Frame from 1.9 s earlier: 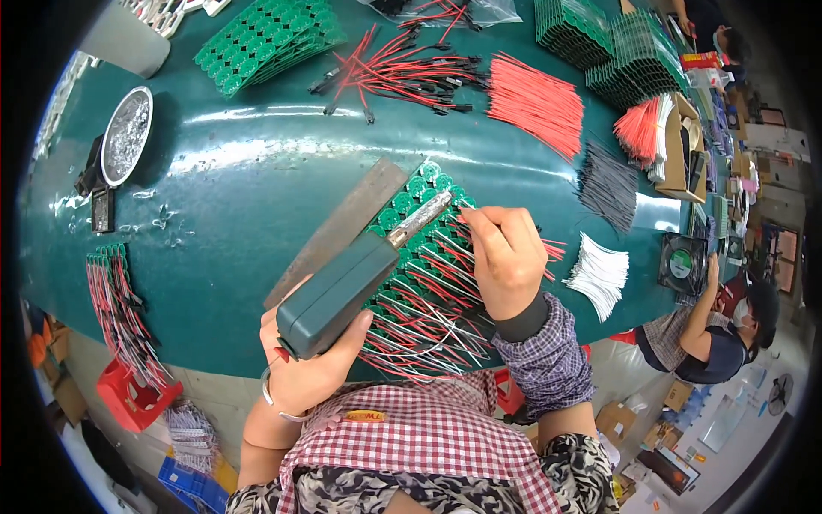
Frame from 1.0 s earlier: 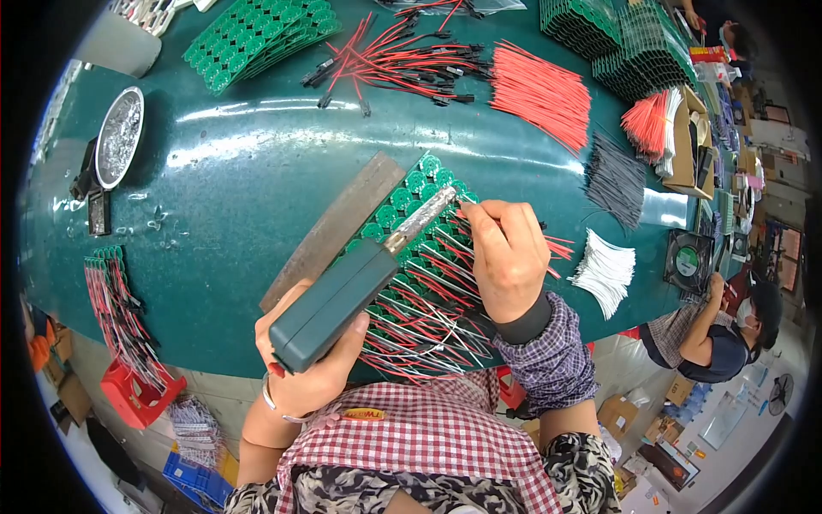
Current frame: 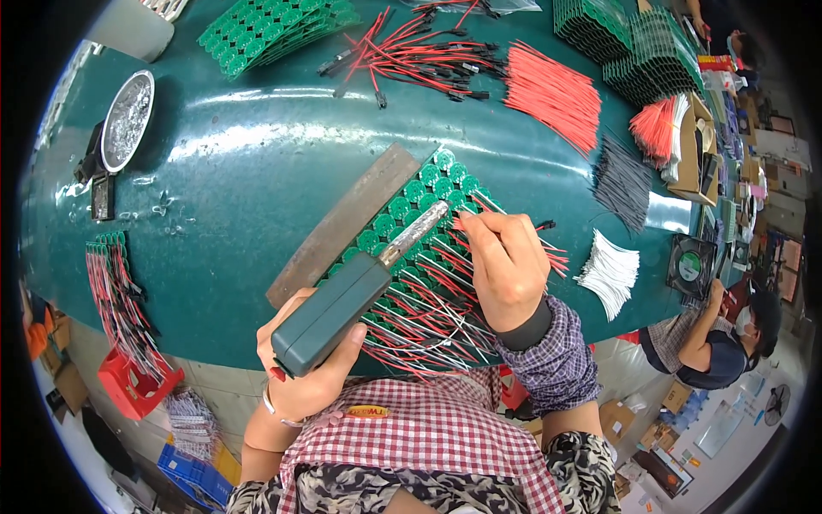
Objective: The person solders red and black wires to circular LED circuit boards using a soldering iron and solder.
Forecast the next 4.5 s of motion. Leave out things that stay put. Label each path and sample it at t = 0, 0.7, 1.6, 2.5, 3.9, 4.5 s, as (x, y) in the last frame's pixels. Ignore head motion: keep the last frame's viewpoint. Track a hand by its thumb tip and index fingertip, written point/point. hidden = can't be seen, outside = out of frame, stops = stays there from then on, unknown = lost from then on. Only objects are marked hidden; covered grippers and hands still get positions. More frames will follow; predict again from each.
dark green soldering gun: (339, 306) (351, 307) (343, 314) (361, 305) (320, 322) (344, 326)
small bunch of red wires: (547, 254) (549, 256) (548, 257) (548, 258) (545, 271) (542, 271)
left hand: (357, 326)/(345, 306) (366, 329)/(354, 315) (358, 334)/(351, 319) (369, 326)/(361, 309) (346, 348)/(330, 323) (360, 348)/(351, 332)
right hand: (476, 238)/(472, 213) (476, 234)/(469, 215) (476, 236)/(470, 215) (475, 238)/(471, 210) (468, 246)/(462, 230) (470, 250)/(457, 230)

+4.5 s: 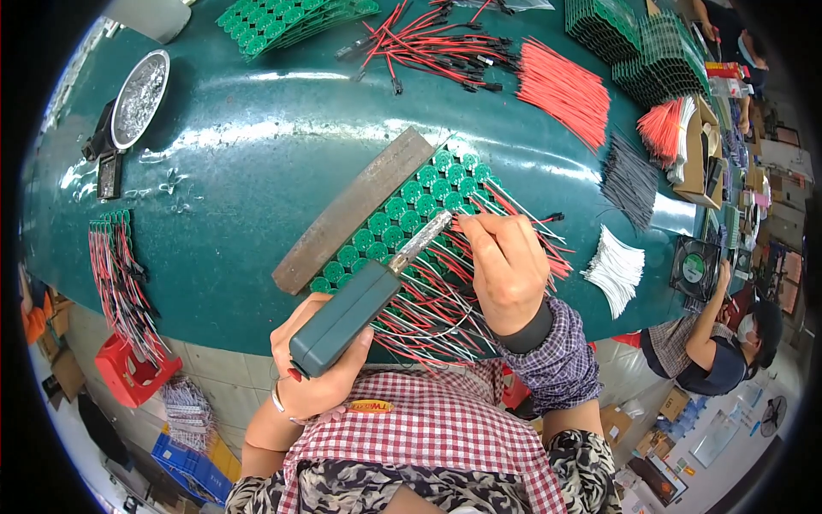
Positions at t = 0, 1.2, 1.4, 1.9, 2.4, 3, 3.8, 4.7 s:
dark green soldering gun: (349, 311) (331, 328) (337, 328) (337, 333) (318, 332) (326, 342) (320, 348) (318, 351)
small bunch of red wires: (551, 261) (539, 280) (538, 280) (537, 279) (537, 278) (527, 287) (525, 285) (515, 302)
left hand: (364, 334)/(356, 317) (348, 348)/(340, 326) (352, 348)/(343, 328) (350, 351)/(342, 337) (345, 352)/(329, 327) (346, 359)/(334, 340) (342, 365)/(333, 349) (337, 367)/(327, 350)
right hand: (479, 239)/(467, 217) (466, 260)/(458, 231) (464, 259)/(456, 230) (463, 256)/(455, 228) (464, 255)/(455, 227) (450, 269)/(441, 245) (451, 267)/(441, 242) (440, 279)/(428, 255)

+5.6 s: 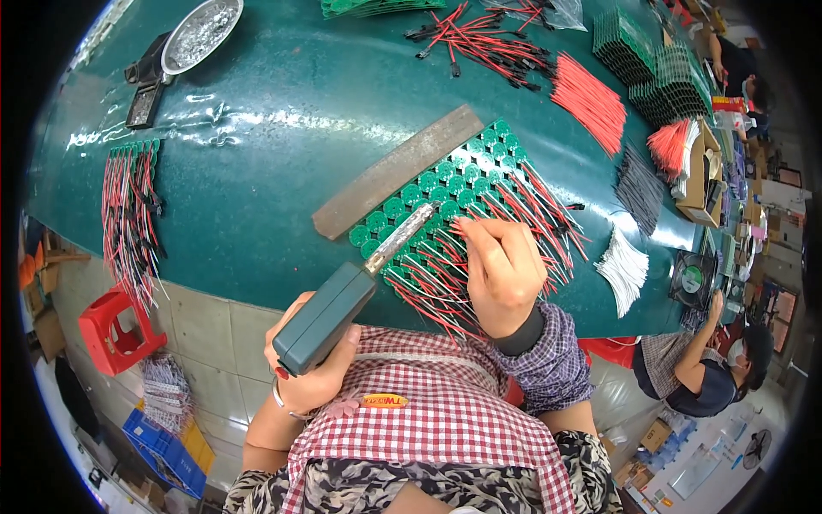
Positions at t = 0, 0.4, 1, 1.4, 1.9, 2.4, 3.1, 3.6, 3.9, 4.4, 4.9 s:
dark green soldering gun: (330, 311) (341, 312) (344, 313) (338, 316) (331, 319) (321, 319) (305, 314) (135, 136) (102, 198) (288, 311) (326, 326)
left hand: (351, 333)/(343, 311) (355, 334)/(349, 315) (357, 335)/(352, 320) (353, 335)/(348, 319) (350, 336)/(344, 319) (347, 335)/(339, 314) (320, 323)/(314, 305) (151, 158)/(138, 149) (161, 205)/(139, 175) (328, 333)/(308, 298) (347, 341)/(342, 325)

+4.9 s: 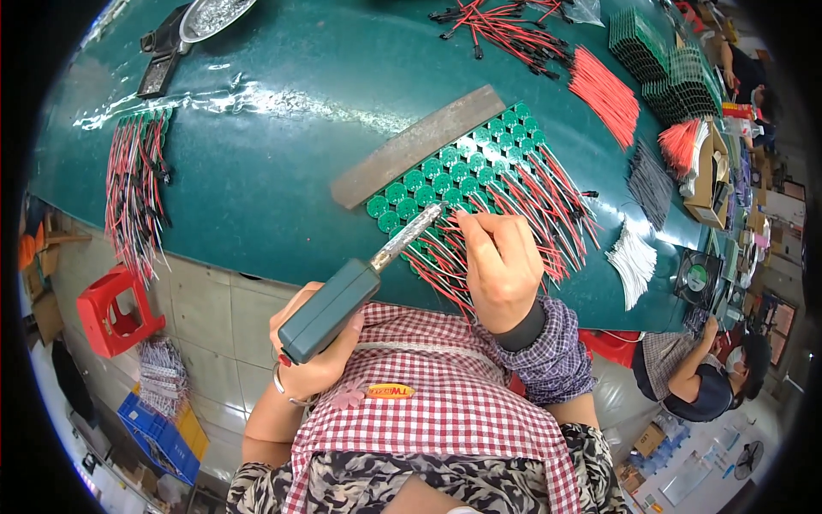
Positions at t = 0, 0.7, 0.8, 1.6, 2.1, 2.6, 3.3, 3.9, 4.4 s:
dark green soldering gun: (334, 305) (320, 315) (324, 310) (321, 312) (326, 309) (314, 309) (331, 315) (315, 326) (314, 326)
small bunch of red wires: (548, 250) (540, 251) (540, 251) (541, 252) (542, 251) (540, 260) (528, 256) stops
left hand: (355, 321)/(350, 304) (348, 326)/(341, 308) (348, 324)/(341, 304) (346, 322)/(340, 302) (349, 324)/(342, 300) (341, 324)/(329, 301) (347, 330)/(342, 312) (339, 337)/(331, 317) (338, 337)/(330, 317)

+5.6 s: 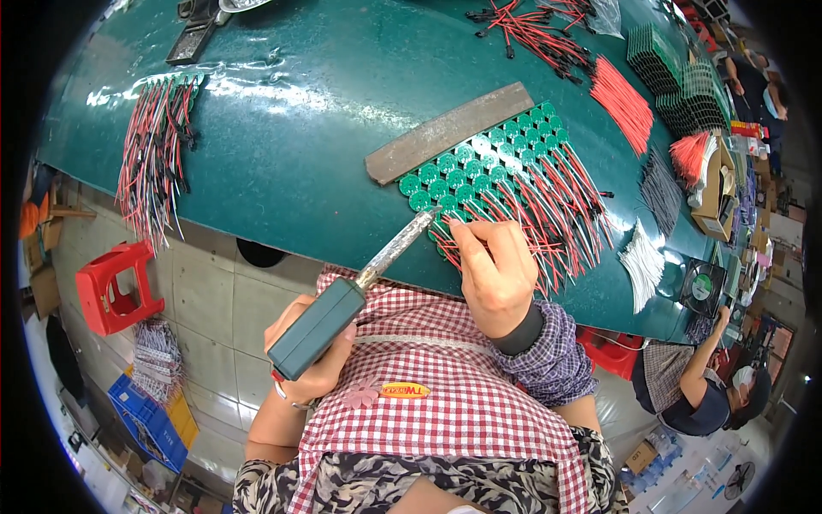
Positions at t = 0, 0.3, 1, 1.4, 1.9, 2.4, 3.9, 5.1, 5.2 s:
dark green soldering gun: (322, 321) (322, 319) (319, 327) (329, 324) (308, 330) (286, 305) (295, 193) (431, 176) (436, 176)
red and black wire with connector: hidden hidden hidden hidden hidden hidden (532, 31) (582, 173) (582, 170)
red and black wire with connector: hidden hidden hidden hidden hidden hidden (543, 43) (660, 182) (660, 182)
left hand: (346, 332)/(341, 316) (345, 332)/(339, 311) (339, 337)/(335, 318) (345, 332)/(339, 314) (339, 335)/(330, 321) (316, 313)/(300, 289) (350, 213)/(325, 177) (456, 206)/(447, 177) (460, 209)/(450, 183)
right hand: (468, 244)/(457, 222) (466, 247)/(459, 219) (453, 258)/(444, 234) (453, 251)/(442, 233) (452, 253)/(446, 228) (444, 254)/(439, 227) (526, 40)/(531, 37) (554, 155)/(559, 149) (557, 154)/(559, 149)

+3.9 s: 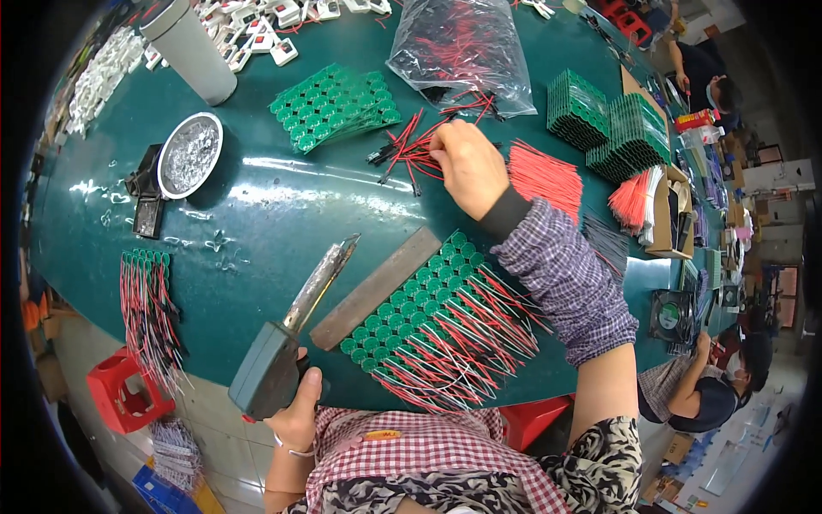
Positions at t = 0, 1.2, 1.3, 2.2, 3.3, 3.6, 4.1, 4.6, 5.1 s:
dark green soldering gun: (270, 361) (364, 332) (369, 329) (384, 333) (366, 338) (377, 336) (385, 337) (353, 343) (318, 326)
red and black wire with connector: (437, 148) (505, 280) (504, 278) (499, 277) (499, 282) stops
red and black wire with connector: (452, 152) (587, 262) stops
left hand: (312, 369)/(287, 343) (388, 351)/(377, 328) (392, 352)/(382, 331) (398, 353)/(394, 339) (390, 355)/(379, 335) (395, 356)/(388, 336) (398, 357)/(393, 343) (383, 367)/(370, 340) (353, 348)/(336, 319)
right hand: (436, 153)/(439, 150) (479, 265)/(482, 260) (480, 264)/(482, 259) (477, 268)/(481, 262) (476, 271)/(482, 267) (478, 270)/(482, 266) (478, 272)/(482, 268) (477, 272)/(483, 268) (488, 247)/(494, 236)

